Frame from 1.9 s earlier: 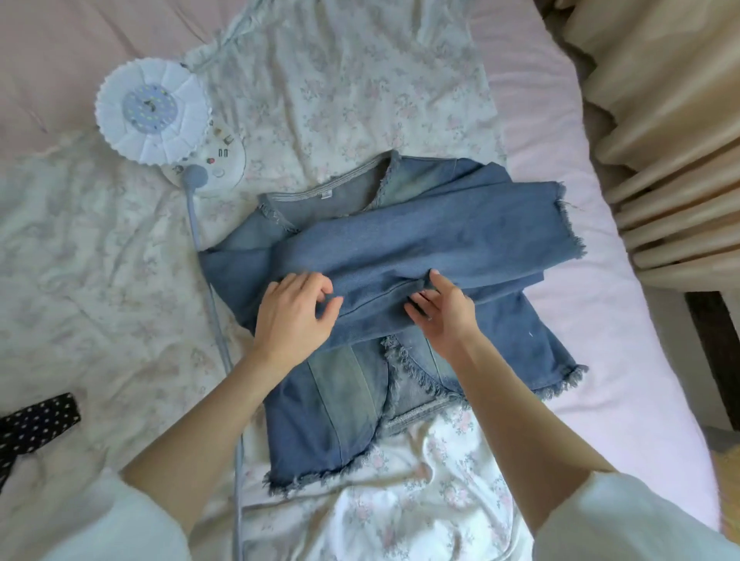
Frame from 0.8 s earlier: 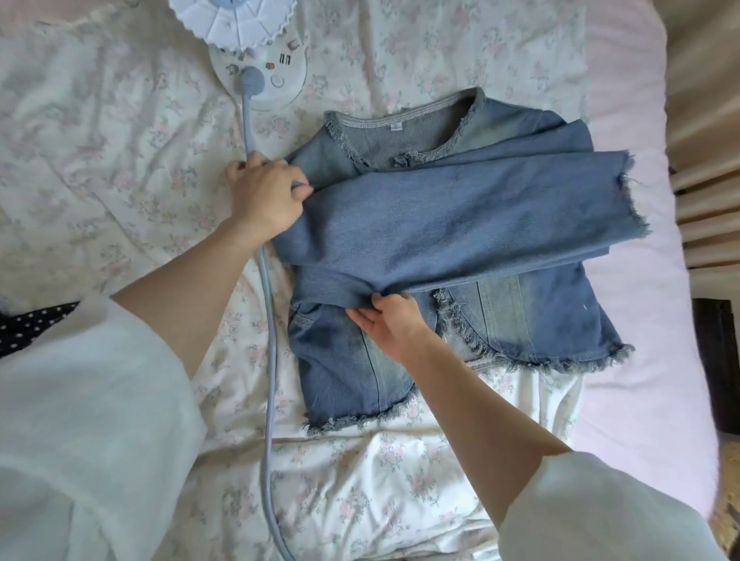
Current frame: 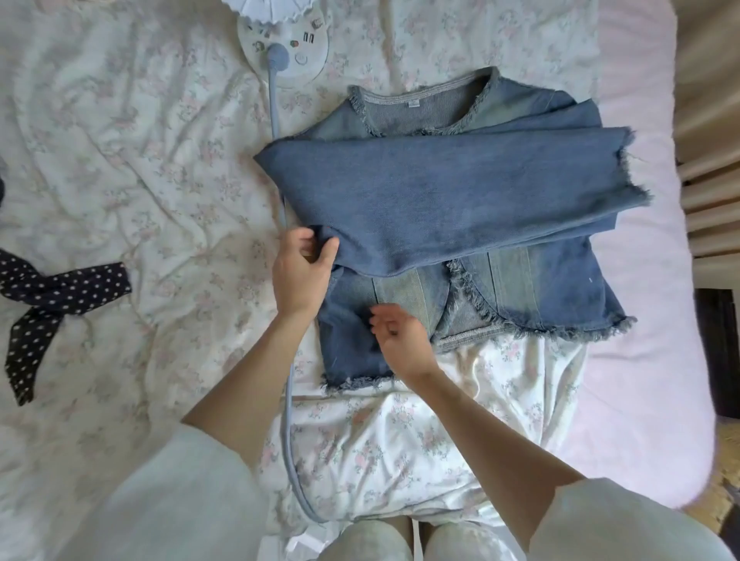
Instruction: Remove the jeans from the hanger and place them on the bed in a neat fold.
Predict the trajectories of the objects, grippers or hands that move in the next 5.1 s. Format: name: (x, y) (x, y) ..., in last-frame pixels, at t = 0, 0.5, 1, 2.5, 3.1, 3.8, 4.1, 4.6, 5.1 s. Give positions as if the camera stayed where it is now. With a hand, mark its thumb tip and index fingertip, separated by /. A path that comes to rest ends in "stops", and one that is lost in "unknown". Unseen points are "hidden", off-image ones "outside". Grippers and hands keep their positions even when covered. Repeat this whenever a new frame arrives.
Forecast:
frayed blue denim jacket: (453, 226) (450, 220) (443, 223) (450, 228) (375, 237) (365, 237) (364, 236) (355, 237) (366, 245)
left hand: (331, 238)/(316, 236) (305, 262)/(300, 273) (337, 245)/(311, 250) (483, 228)/(474, 214) (291, 174)/(323, 192) (270, 245)/(239, 228) (358, 295)/(357, 255) (357, 268)/(348, 228) (335, 194)/(311, 156)
right hand: (379, 318)/(372, 309) (362, 231)/(351, 199) (396, 255)/(396, 216) (586, 194)/(589, 203) (347, 289)/(351, 248) (338, 380)/(329, 368) (401, 308)/(393, 268) (437, 281)/(434, 251) (389, 195)/(386, 158)

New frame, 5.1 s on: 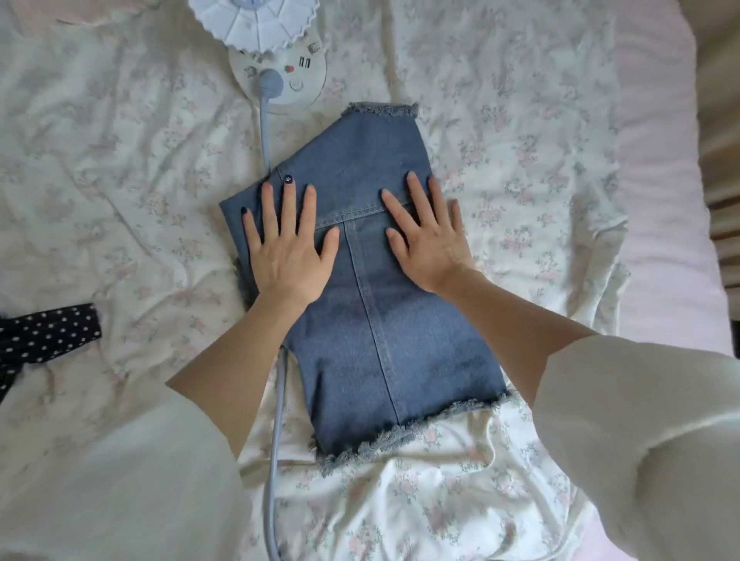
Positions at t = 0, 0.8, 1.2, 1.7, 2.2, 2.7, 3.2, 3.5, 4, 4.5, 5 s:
frayed blue denim jacket: (364, 283) (465, 303) (462, 302) (585, 28) (486, 316) (452, 315) (450, 315) (446, 310) (441, 307) (445, 311) (455, 350)
left hand: (331, 228)/(305, 187) (388, 279)/(320, 238) (421, 240)/(416, 248) outside (400, 346)/(408, 332) (370, 287)/(356, 307) (377, 324)/(373, 342) (367, 328)/(356, 339) (430, 300)/(423, 259) (407, 293)/(347, 276) (415, 349)/(406, 343)
right hand: (390, 230)/(388, 189) (537, 286)/(530, 282) (542, 255)/(521, 271) outside/(718, 42) (590, 337)/(581, 333) (543, 308)/(566, 290) (449, 336)/(454, 288) (452, 331)/(460, 284) (460, 274)/(463, 233) (519, 317)/(547, 285) (544, 369)/(538, 365)

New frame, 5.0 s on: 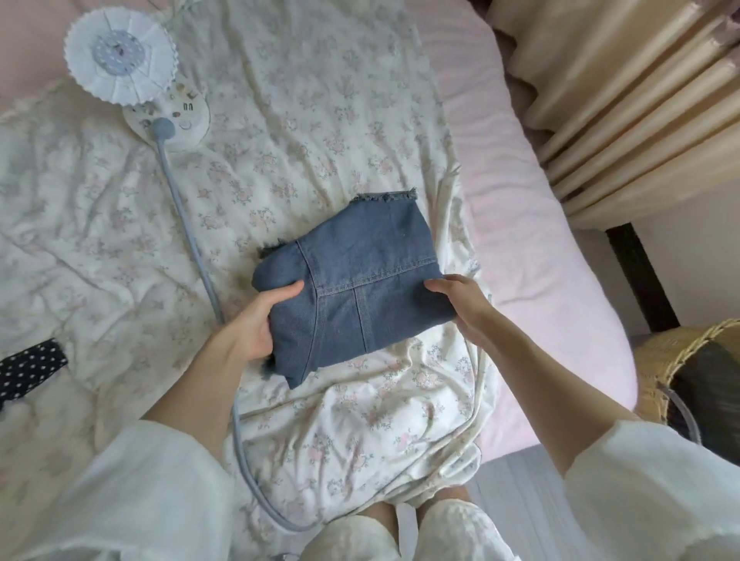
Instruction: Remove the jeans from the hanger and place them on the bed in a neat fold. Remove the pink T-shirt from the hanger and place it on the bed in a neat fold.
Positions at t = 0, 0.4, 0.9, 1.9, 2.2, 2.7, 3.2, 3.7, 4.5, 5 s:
frayed blue denim jacket: (353, 287) (480, 321) outside (646, 402) (624, 396) (639, 399) outside hidden hidden hidden
left hand: (314, 288)/(318, 294) (431, 302)/(429, 302) outside (644, 384)/(649, 372) (628, 387)/(634, 370) (632, 386)/(636, 368) outside unknown
right hand: (421, 283)/(424, 284) (561, 313)/(532, 322) outside (636, 416)/(668, 411) (628, 404)/(652, 407) (647, 419)/(658, 418) outside unknown

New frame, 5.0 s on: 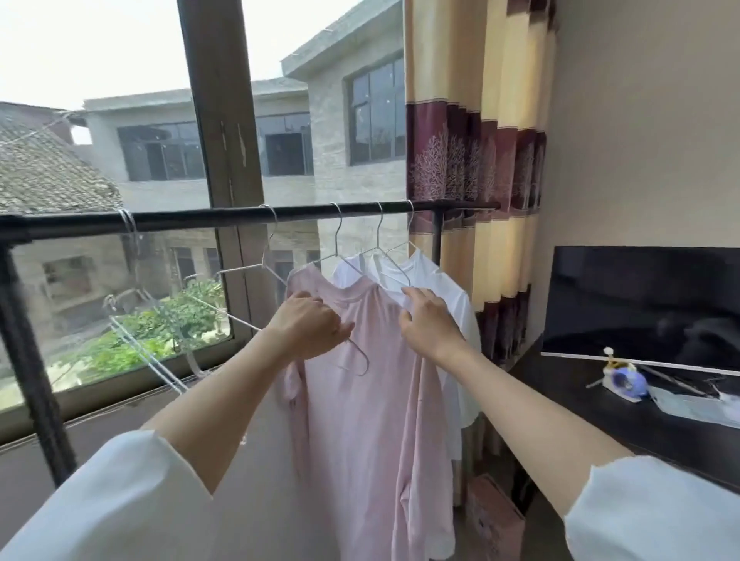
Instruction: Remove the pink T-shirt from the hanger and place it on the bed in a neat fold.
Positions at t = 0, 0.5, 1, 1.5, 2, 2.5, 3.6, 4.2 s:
pink printed T-shirt: (368, 411) (340, 428) (326, 423) (379, 400) (373, 420) (364, 416) (361, 425) (362, 439)
white wire hanger: (275, 307) (137, 372) (226, 363) stops
white wire hanger: (341, 280) (329, 283) (340, 281) (351, 277) (351, 281) (346, 287) (347, 285) (388, 269)
left hand: (354, 317)/(320, 337) (196, 368)/(163, 393) (303, 301)/(298, 306) (365, 260)/(360, 282) (354, 266)/(355, 277) (347, 265)/(347, 273) (342, 260)/(343, 264) (342, 249)/(360, 268)
right hand: (406, 307)/(404, 283) (337, 317)/(332, 287) (339, 302)/(335, 303) (375, 295)/(389, 301) (406, 331)/(428, 348) (408, 359)/(423, 368) (407, 362)/(419, 368) (417, 343)/(430, 352)

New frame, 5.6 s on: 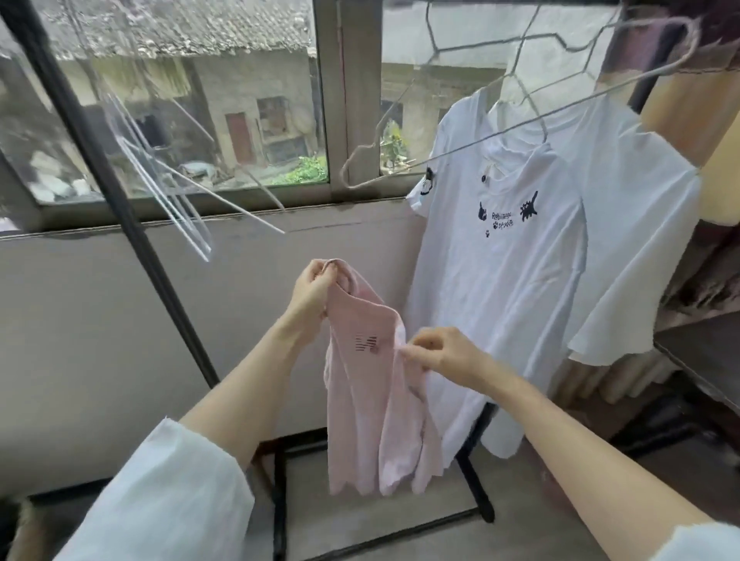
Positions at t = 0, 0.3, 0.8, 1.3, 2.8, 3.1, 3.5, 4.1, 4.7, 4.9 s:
pink printed T-shirt: (376, 387) (278, 489) outside hidden hidden hidden hidden hidden hidden hidden
left hand: (336, 273)/(340, 276) (240, 360)/(250, 364) outside unknown
right hand: (394, 349)/(410, 368) (309, 375)/(297, 361) outside unknown

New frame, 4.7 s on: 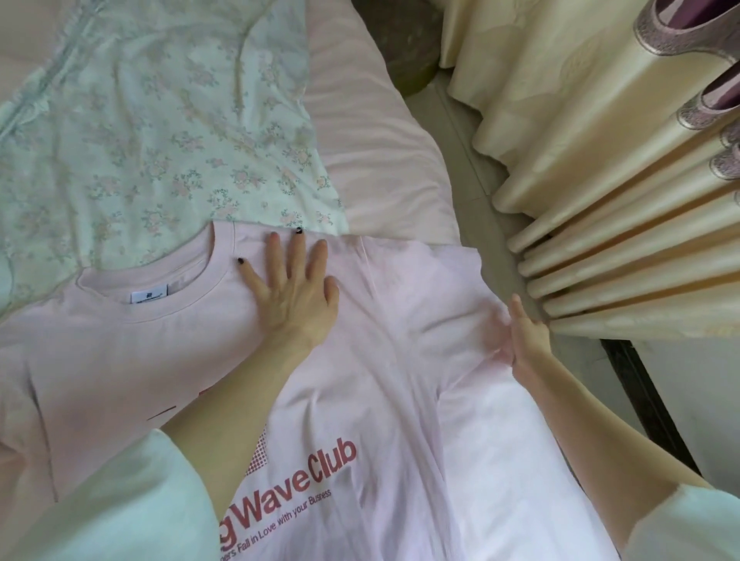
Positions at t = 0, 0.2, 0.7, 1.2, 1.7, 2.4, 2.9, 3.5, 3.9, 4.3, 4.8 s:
pink printed T-shirt: (237, 428) (232, 426) (242, 420) (231, 450) (224, 460) (228, 477) (225, 491) (229, 506) (237, 508) (231, 494) (225, 468)
left hand: (329, 275)/(319, 238) (370, 255)/(362, 220) (381, 238)/(379, 213) (243, 244)/(304, 261) (296, 267)/(291, 274) (248, 314)/(240, 361) (209, 325)/(218, 342) (258, 407)/(258, 429) (292, 437)/(281, 436) (265, 336)/(237, 315) (281, 279)/(276, 291)
right hand: (508, 297)/(499, 310) (482, 306)/(485, 318) (515, 323)/(521, 329) (333, 340)/(310, 327) (341, 419)/(325, 377) (349, 459)/(338, 440) (339, 475)/(316, 448) (379, 460)/(379, 405) (393, 451)/(391, 401) (381, 376)/(374, 325) (342, 243)/(337, 262)

